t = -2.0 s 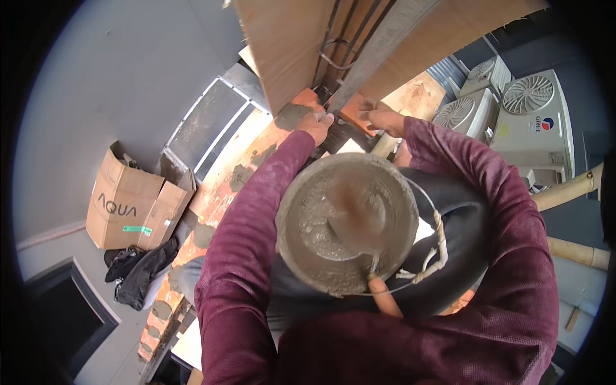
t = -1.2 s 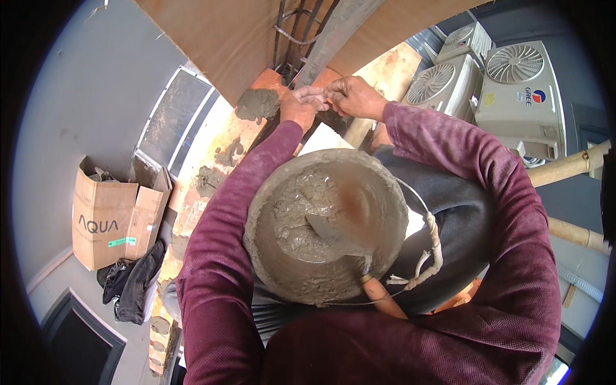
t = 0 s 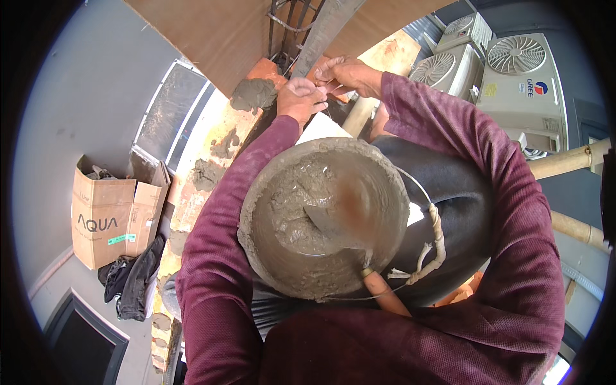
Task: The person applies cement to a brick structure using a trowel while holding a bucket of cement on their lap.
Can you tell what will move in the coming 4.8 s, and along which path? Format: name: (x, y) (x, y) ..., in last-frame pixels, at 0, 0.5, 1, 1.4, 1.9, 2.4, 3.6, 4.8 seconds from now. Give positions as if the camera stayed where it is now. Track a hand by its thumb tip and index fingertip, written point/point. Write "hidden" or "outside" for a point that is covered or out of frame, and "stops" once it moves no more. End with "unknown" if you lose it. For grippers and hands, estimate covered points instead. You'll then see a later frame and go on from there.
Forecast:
thin white guide string: (313, 85) hidden hidden hidden (176, 287) (172, 289) (172, 285) (176, 283)
left hand: (322, 89)/(320, 85) (308, 91)/(310, 88) (333, 85)/(331, 81) (317, 98)/(316, 94) (210, 160)/(200, 154) (214, 160)/(212, 157) (236, 165)/(235, 161) (234, 154)/(232, 150)
right hand: (314, 75)/(316, 79) (305, 95)/(297, 97) (339, 61)/(326, 63) (314, 51)/(306, 57) (328, 47)/(331, 54) (328, 48)/(328, 54) (328, 49)/(329, 56) (327, 52)/(330, 60)

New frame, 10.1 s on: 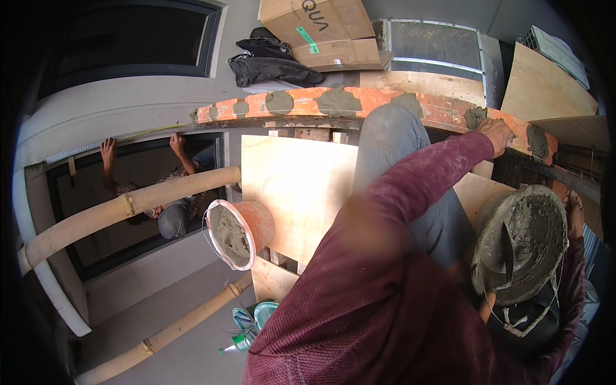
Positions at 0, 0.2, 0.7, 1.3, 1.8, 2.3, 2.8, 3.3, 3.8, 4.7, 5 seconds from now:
thin white guide string: (339, 110) (340, 109) (340, 109) (341, 111) (340, 110) (339, 108) (430, 123) (525, 156) (526, 156) (528, 156) (449, 127)
left hand: (500, 143)/(503, 140) (500, 143)/(503, 139) (507, 149)/(503, 143) (509, 147)/(506, 140) (509, 146)/(508, 142) (510, 145)/(509, 142) (511, 152)/(513, 150) (501, 146)/(500, 140) (490, 141)/(489, 141) (503, 142)/(502, 138) (482, 143)/(483, 140)
right hand: (573, 191)/(568, 192) (573, 191)/(569, 192) (574, 190)/(569, 193) (574, 191)/(569, 193) (574, 191)/(569, 193) (575, 190)/(570, 196) (576, 207)/(570, 207) (570, 189)/(564, 192) (562, 177)/(554, 181) (572, 195)/(572, 191) (563, 186)/(564, 175)

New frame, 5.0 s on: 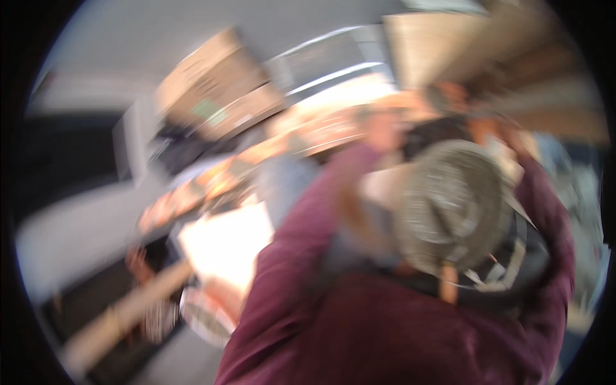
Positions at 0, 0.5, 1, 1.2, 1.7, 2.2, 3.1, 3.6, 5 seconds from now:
thin white guide string: (368, 134) (265, 157) (385, 129) (444, 121) (513, 139) (521, 134) (515, 128) hidden (508, 125)
left hand: (404, 135)/(404, 131) (431, 125)/(431, 122) (428, 143)/(430, 136) (425, 119)/(425, 99) (515, 134)/(512, 135) (510, 131)/(513, 129) (507, 115)/(504, 110) (502, 115)/(499, 110) (497, 99)/(496, 102)
right hand: (508, 129)/(505, 119) (537, 137)/(536, 130) (533, 145)/(532, 135) (526, 139)/(526, 135) (528, 146)/(525, 135) (538, 142)/(530, 126) (535, 145)/(530, 132) (522, 148)/(517, 139) (518, 152)/(517, 146)

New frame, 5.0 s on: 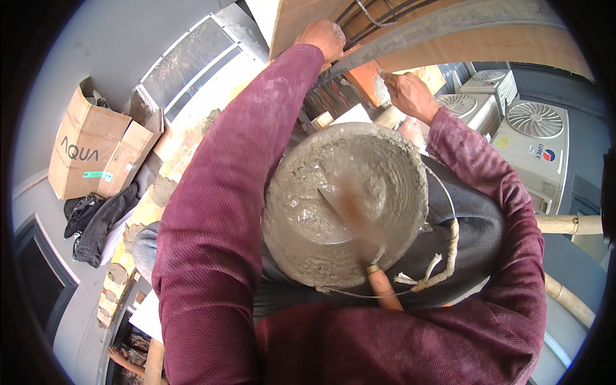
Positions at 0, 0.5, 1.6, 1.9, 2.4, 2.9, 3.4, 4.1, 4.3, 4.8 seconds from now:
thin white guide string: (364, 60) (366, 73) (356, 87) (361, 86) (348, 77) (355, 74) (351, 79) (211, 188) (171, 233) (115, 313)
left hand: (337, 38)/(338, 41) (353, 53)/(357, 59) (364, 75)/(366, 77) (361, 82)/(364, 82) (358, 83)/(359, 86) (352, 79)/(352, 86) (408, 100)/(404, 99) (397, 171)/(397, 152) (253, 258)/(254, 231) (140, 259)/(129, 252)
right hand: (389, 84)/(385, 77) (381, 85)/(379, 83) (359, 105)/(365, 94) (374, 94)/(372, 87) (361, 73)/(360, 79) (377, 73)/(373, 68) (363, 84)/(358, 88) (381, 65)/(355, 80) (376, 106)/(367, 104) (383, 50)/(390, 40)

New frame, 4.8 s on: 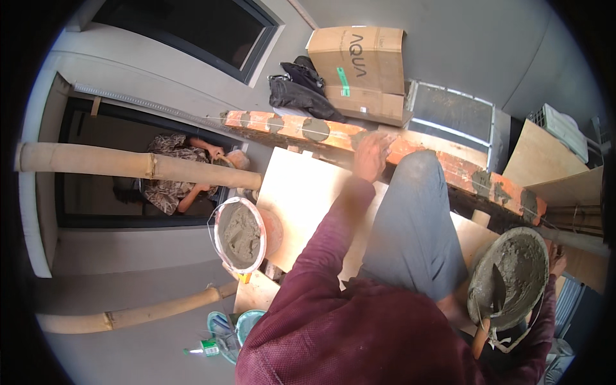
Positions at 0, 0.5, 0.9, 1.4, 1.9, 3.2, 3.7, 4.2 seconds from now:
grey cement bucket: (508, 279) (508, 279) (508, 279) (512, 277) (506, 263) (498, 263) (494, 265) (495, 269)
trowel with wooden handle: (493, 310) (493, 310) (493, 310) (496, 307) (501, 297) (482, 279) (489, 264) (513, 256)
left hand: (386, 154)/(389, 142) (385, 151)/(387, 148) (365, 168)/(362, 153) (477, 295)/(480, 282) (491, 255)/(491, 241) (505, 218)/(500, 216) (497, 226)/(504, 206) (496, 234)/(504, 215)
right hand: (555, 247)/(563, 246) (545, 239)/(553, 233) (562, 263)/(562, 266) (472, 348)/(490, 330) (505, 347)/(520, 300) (497, 316)/(509, 297) (492, 304)/(493, 299) (513, 299)/(516, 292)

